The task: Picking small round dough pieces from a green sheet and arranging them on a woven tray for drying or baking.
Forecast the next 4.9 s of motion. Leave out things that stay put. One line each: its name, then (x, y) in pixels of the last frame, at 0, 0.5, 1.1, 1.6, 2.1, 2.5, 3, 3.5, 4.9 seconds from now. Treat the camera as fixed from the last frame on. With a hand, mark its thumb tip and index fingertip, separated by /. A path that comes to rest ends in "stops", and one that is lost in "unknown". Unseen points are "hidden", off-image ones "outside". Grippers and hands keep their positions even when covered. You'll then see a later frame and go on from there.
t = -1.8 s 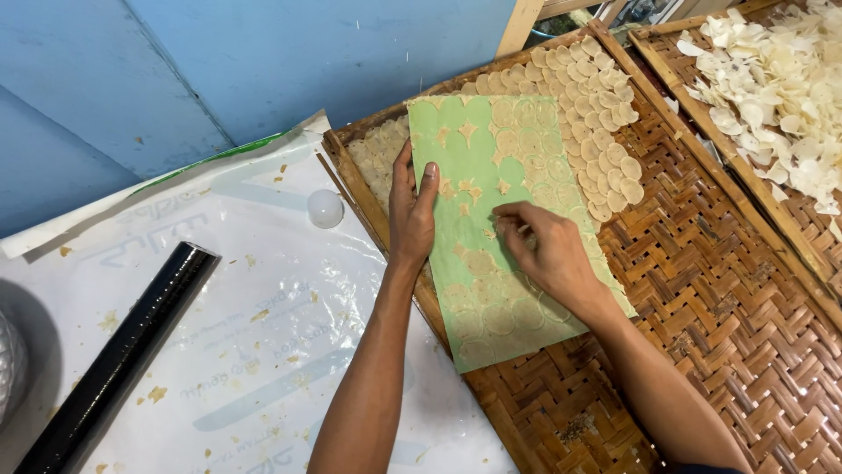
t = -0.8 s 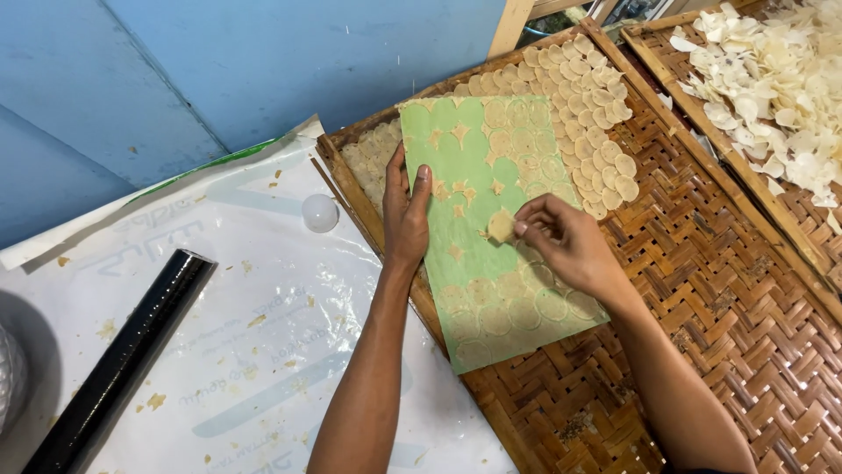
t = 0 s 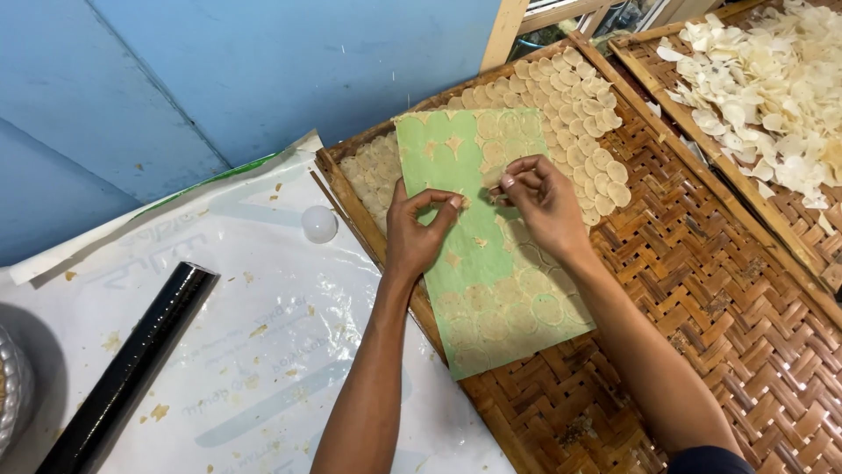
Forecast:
round dough piece: (497, 192) (556, 191) (625, 125) (625, 107) stops
round dough piece: hidden hidden hidden hidden hidden hidden (490, 301) (495, 294) (620, 139)
left hand: (458, 204)/(461, 202) (457, 202)/(458, 198) (454, 197)/(452, 197) (453, 194)/(452, 194) (450, 190)/(451, 194) stops
right hand: (503, 179)/(505, 168) (571, 195)/(569, 184) (632, 121)/(632, 121) (631, 99)/(633, 96) (644, 93)/(645, 88) (521, 251)/(518, 240) (486, 295)/(487, 289) (489, 295)/(490, 287) (613, 137)/(615, 134)

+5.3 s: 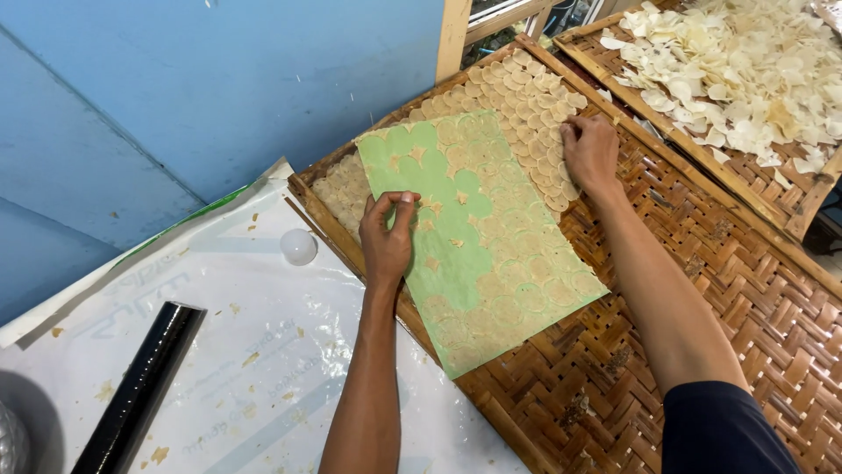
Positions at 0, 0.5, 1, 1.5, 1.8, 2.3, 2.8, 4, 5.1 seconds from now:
green plastic sheet: (467, 241) (472, 232) (474, 212) (464, 227) (468, 227) (469, 231) (471, 231) (481, 239) (472, 236)
round dough piece: hidden hidden hidden hidden (442, 306) (442, 306) (448, 303) (569, 128) hidden
left hand: (410, 197)/(419, 202) (409, 203)/(416, 199) (400, 207)/(359, 166) (384, 198)/(385, 176) (389, 198)/(388, 174) (394, 199)/(392, 176) (394, 199)/(393, 176) (400, 198)/(396, 175) (392, 199)/(389, 176)
right hand: (563, 127)/(565, 122) (565, 172)/(568, 164) (512, 244)/(520, 252) (510, 279)/(510, 269) (470, 314)/(461, 300) (445, 307)/(440, 300) (453, 306)/(446, 298) (569, 122)/(568, 119) (493, 289)/(496, 278)

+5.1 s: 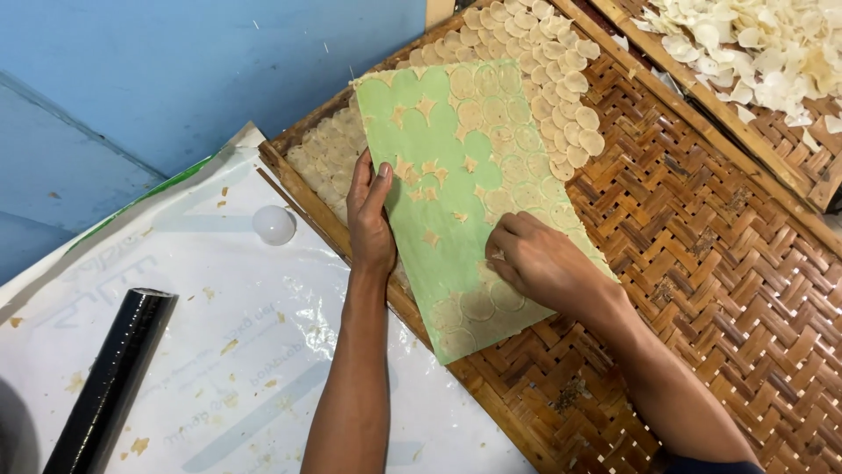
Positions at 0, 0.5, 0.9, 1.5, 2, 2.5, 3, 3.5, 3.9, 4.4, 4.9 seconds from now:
green plastic sheet: (474, 208) (472, 208) (471, 208) (477, 208) (480, 211) (476, 206) (448, 170) (448, 167) (446, 167) (445, 171) (457, 170)
round dough piece: (493, 270) (494, 265) (498, 229) (591, 82) (590, 72) stops
round dough piece: hidden hidden hidden hidden hidden (446, 295) (446, 295) (446, 295) (446, 285) (534, 159) (607, 50)
left hand: (384, 166)/(381, 138) (386, 166)/(382, 139) (387, 167)/(384, 140) (389, 163)/(385, 133) (392, 164)/(386, 134) (398, 171)/(375, 129) (362, 164)/(358, 140) (365, 165)/(361, 140) stops
right hand: (496, 264)/(498, 251) (503, 255)/(504, 254) (516, 230)/(510, 225) (598, 79)/(601, 73) (599, 65)/(600, 55) (556, 101)/(566, 83) (476, 274)/(461, 263) (468, 272)/(467, 265) (471, 277)/(470, 269) (544, 159)/(547, 148) (608, 53)/(611, 47)

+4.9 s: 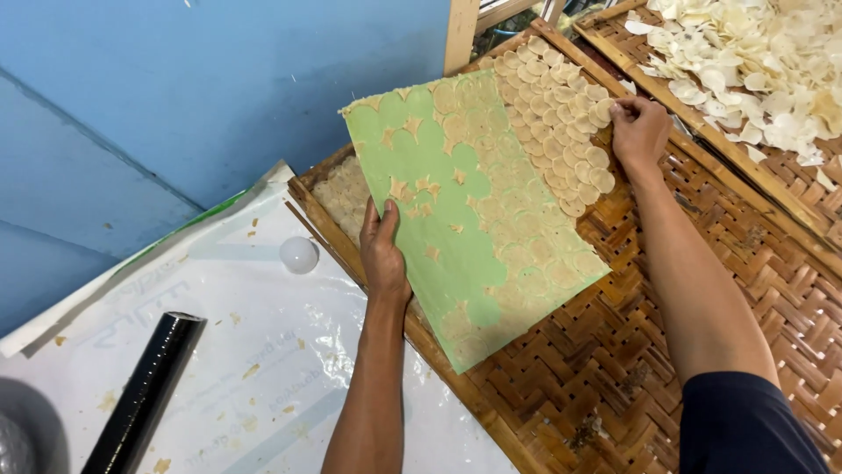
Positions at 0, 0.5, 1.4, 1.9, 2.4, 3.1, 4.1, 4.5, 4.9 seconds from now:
green plastic sheet: (468, 213) (469, 216) (430, 198) (426, 197) (428, 200) (433, 200) (407, 178) stops
round dough piece: hidden hidden (492, 264) (492, 264) (497, 274) (568, 190) (570, 162) (571, 149) (571, 149)
left hand: (387, 204)/(378, 182) (391, 207)/(382, 187) (363, 207)/(385, 211) (361, 204)/(384, 211) (360, 204)/(384, 211) (363, 204)/(385, 210) (347, 207)/(365, 200) (343, 214)/(357, 205) (344, 216)/(358, 208)
right hand: (612, 108)/(614, 102) (616, 107)/(617, 108) (498, 263)/(493, 256) (492, 279)/(489, 271) (506, 283)/(502, 278) (577, 190)/(575, 184) (534, 177)/(540, 170) (452, 302)/(455, 296) (458, 295)/(462, 294)

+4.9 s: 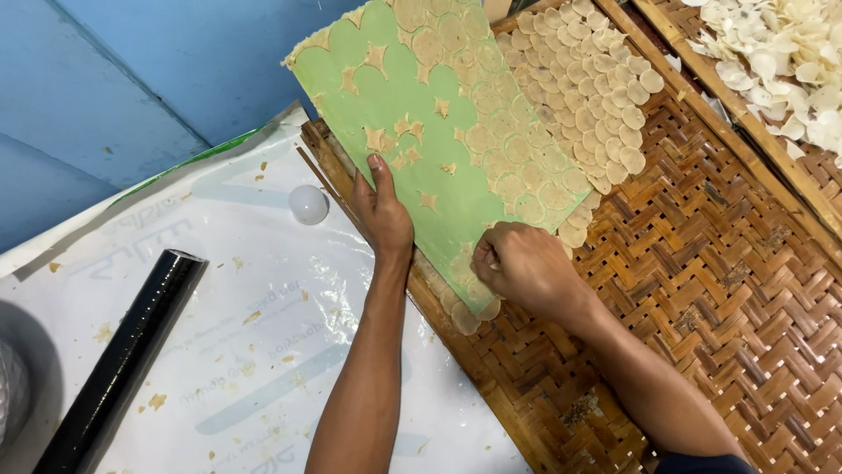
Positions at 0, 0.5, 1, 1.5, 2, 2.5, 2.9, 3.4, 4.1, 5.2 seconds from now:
round dough piece: (472, 279) (472, 279) (472, 279) (472, 279) (472, 279) (472, 279) (474, 278) (556, 202) (651, 103) (643, 111)
right hand: (486, 261)/(490, 260) (482, 264)/(481, 267) (490, 261)/(488, 260) (471, 280)/(475, 262) (478, 258)/(482, 239) (469, 269)/(471, 257) (473, 273)/(470, 267) (567, 206)/(572, 196) (656, 102)/(658, 94) (500, 294)/(480, 275)

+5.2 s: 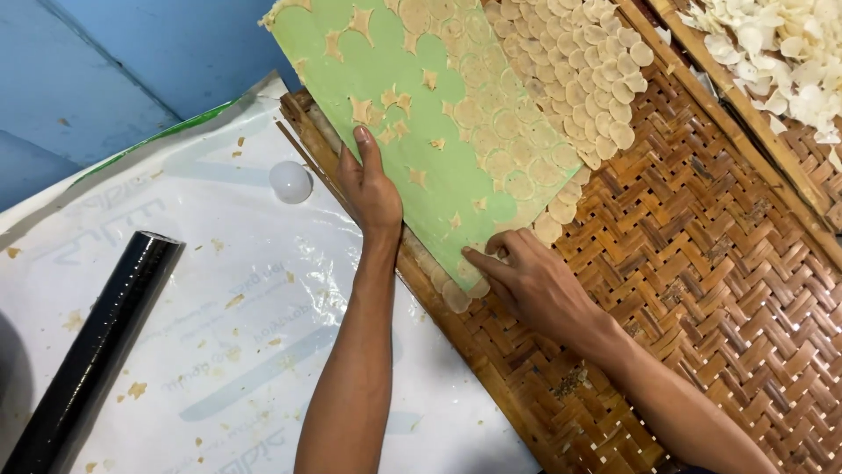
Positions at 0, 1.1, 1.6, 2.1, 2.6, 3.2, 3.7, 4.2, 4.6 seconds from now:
green plastic sheet: (428, 112) (469, 127) (487, 137) (484, 139) (465, 125) (467, 132) (467, 132) (470, 133) (475, 138)
round dough piece: (471, 267) (579, 184) (661, 67) (657, 67) (673, 61) stops
round dough piece: hidden hidden (530, 136) (530, 136) (530, 136) (522, 141) (530, 141) (617, 98) (672, 59)
left hand: (361, 137)/(375, 125) (392, 133)/(412, 137) (403, 134)/(423, 149) (404, 134)/(422, 154) (384, 130)/(404, 147) (387, 134)/(405, 148) (388, 133)/(408, 147) stops
right hand: (490, 271)/(470, 253) (600, 179)/(592, 173) (659, 63)/(663, 53) (668, 57)/(683, 47) (532, 143)/(525, 121) (515, 148)/(517, 132) (527, 144)/(523, 132) (609, 108)/(617, 95) (675, 57)/(683, 49)

